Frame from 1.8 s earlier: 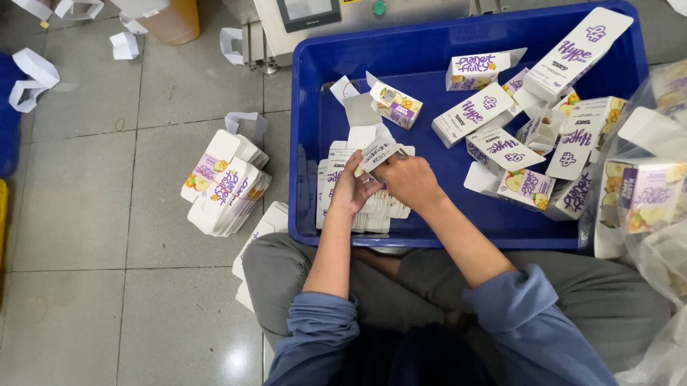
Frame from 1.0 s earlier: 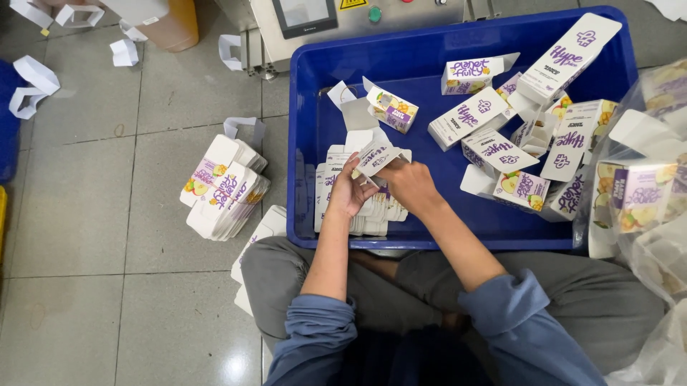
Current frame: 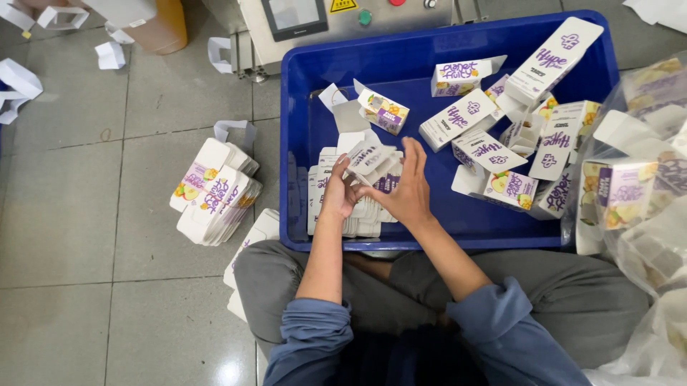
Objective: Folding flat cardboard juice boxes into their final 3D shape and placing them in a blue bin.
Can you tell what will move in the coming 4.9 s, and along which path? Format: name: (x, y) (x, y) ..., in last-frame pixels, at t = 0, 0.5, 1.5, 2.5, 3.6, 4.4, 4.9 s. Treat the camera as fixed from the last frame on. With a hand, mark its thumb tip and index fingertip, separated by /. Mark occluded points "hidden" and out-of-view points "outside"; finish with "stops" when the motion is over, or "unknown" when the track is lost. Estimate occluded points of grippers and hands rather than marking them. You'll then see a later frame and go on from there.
white and purple juice carton: (371, 160) (491, 81) (488, 94) stops
white and purple juice carton: hidden (336, 180) (355, 163) (353, 163) (377, 191) stops
left hand: (344, 158)/(345, 155) (307, 163)/(293, 160) (310, 165)/(294, 165) (362, 167)/(351, 173) (370, 168)/(367, 157) (373, 169)/(376, 169) (373, 169)/(372, 161)
right hand: (359, 188)/(404, 138) (421, 134)/(460, 93) (375, 175)/(381, 163) (381, 168)/(382, 157) (387, 170)/(382, 154) (388, 167)/(391, 169) (391, 168)/(393, 173)

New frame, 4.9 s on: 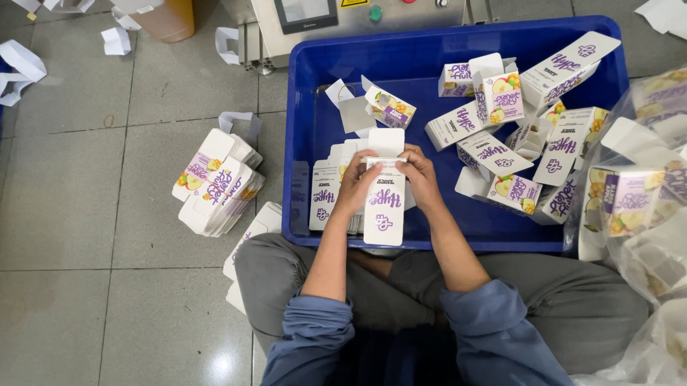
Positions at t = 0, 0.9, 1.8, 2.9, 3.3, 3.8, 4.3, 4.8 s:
white and purple juice carton: (384, 190) (382, 182) (386, 179) (389, 179) (390, 177) (390, 175) (354, 155) (325, 163)
left hand: (379, 164)/(378, 156) (403, 193)/(371, 151) (393, 202)/(378, 152) (396, 199)/(378, 152) (396, 202)/(378, 155) (398, 201)/(378, 153) (375, 155)/(318, 137) (310, 157)/(313, 156)
right hand: (396, 164)/(398, 169) (394, 159)/(400, 153) (398, 158)/(394, 148) (392, 169)/(390, 151) (392, 169)/(387, 149) (391, 168)/(386, 146) (426, 185)/(429, 180) (420, 198)/(422, 193)

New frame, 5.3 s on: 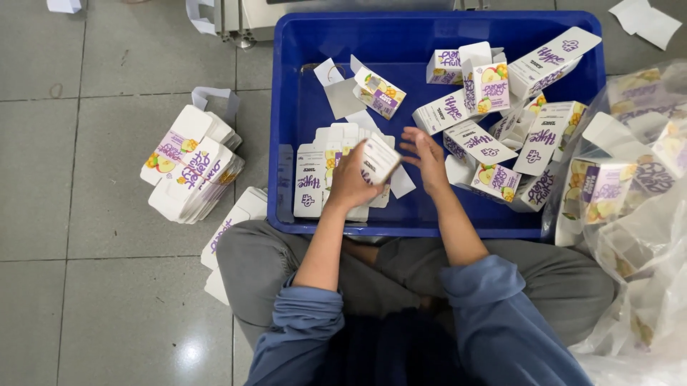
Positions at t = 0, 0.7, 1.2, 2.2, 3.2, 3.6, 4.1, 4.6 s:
white and purple juice carton: (377, 161) (391, 175) (373, 170) (344, 165) stops
stack of flat juice cartons: (230, 233) (230, 233) (230, 233) (230, 233) (250, 222) (229, 236) (196, 238) (207, 236)
left hand: (383, 189)/(368, 141) (394, 196)/(383, 160) (381, 183)/(361, 155) (217, 230)/(194, 211) (272, 242)/(226, 198) (238, 251)/(206, 239) (187, 256)/(170, 246) (235, 254)/(173, 242)
right hand: (420, 134)/(407, 128) (392, 147)/(378, 147) (374, 176)/(374, 154) (420, 177)/(416, 172) (413, 176)/(409, 171) (409, 182)/(408, 177) (413, 185)/(414, 181) (336, 159)/(375, 123)

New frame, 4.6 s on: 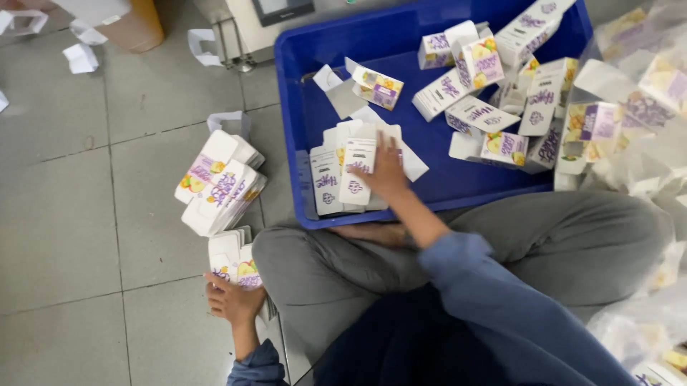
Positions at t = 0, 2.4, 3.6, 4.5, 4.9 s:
white and purple juice carton: (359, 172) (440, 181) stops
white and purple juice carton: hidden hidden (332, 164) (366, 160) (374, 166)
stack of flat juice cartons: (236, 264) (223, 302) stops
clear plastic bag of cartons: (633, 161) outside (654, 184) stops
left hand: (265, 276)/(206, 274) (349, 206)/(323, 186) (319, 179)/(321, 168) (370, 156)/(360, 159) (370, 156)/(337, 136)
right hand: (349, 170)/(381, 130) outside (353, 165)/(362, 149) (387, 152)/(383, 141) (385, 156)/(379, 140)

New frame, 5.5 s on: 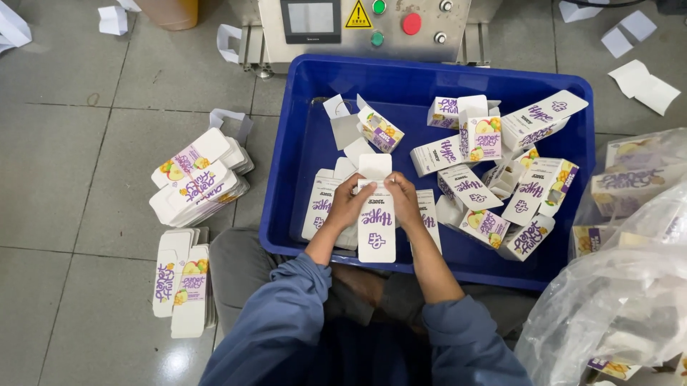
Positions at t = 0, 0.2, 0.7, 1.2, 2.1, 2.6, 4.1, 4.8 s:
white and purple juice carton: (376, 212) (376, 214) (374, 192) (378, 196) (378, 191) (378, 193) (417, 128) (417, 128)
left hand: (376, 185)/(374, 189) (375, 183)/(374, 191) (379, 218)/(364, 166) (378, 222)/(372, 168) (376, 220)/(369, 167) (376, 223)/(370, 171) (346, 181)/(320, 160) (371, 171)/(362, 172)
right hand: (385, 180)/(384, 189) (385, 181)/(392, 173) (389, 176)/(388, 179) (392, 176)/(390, 166) (378, 187)/(381, 167) (376, 190)/(378, 171) (356, 204)/(387, 165) (376, 172)/(381, 178)

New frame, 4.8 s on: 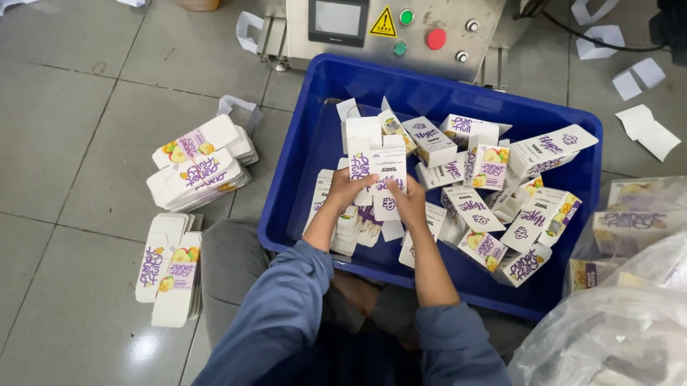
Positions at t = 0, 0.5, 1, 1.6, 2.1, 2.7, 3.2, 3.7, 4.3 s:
white and purple juice carton: (377, 169) (383, 193) (385, 205) (382, 193) (386, 186) (387, 186) (383, 184) (386, 188) (473, 138)
left hand: (378, 178)/(369, 177) (386, 185)/(372, 154) (381, 175)/(382, 177) (393, 211)/(376, 174) (383, 209)/(372, 167) (381, 209)/(372, 166) (378, 202)/(363, 166) (380, 211)/(369, 169) (337, 206)/(309, 182)
right hand: (384, 180)/(388, 186) (403, 175)/(404, 158) (394, 175)/(395, 187) (382, 182)/(406, 162) (399, 172)/(394, 170) (395, 177)/(392, 166) (375, 189)/(379, 167) (371, 190)/(375, 168) (383, 189)/(395, 166)

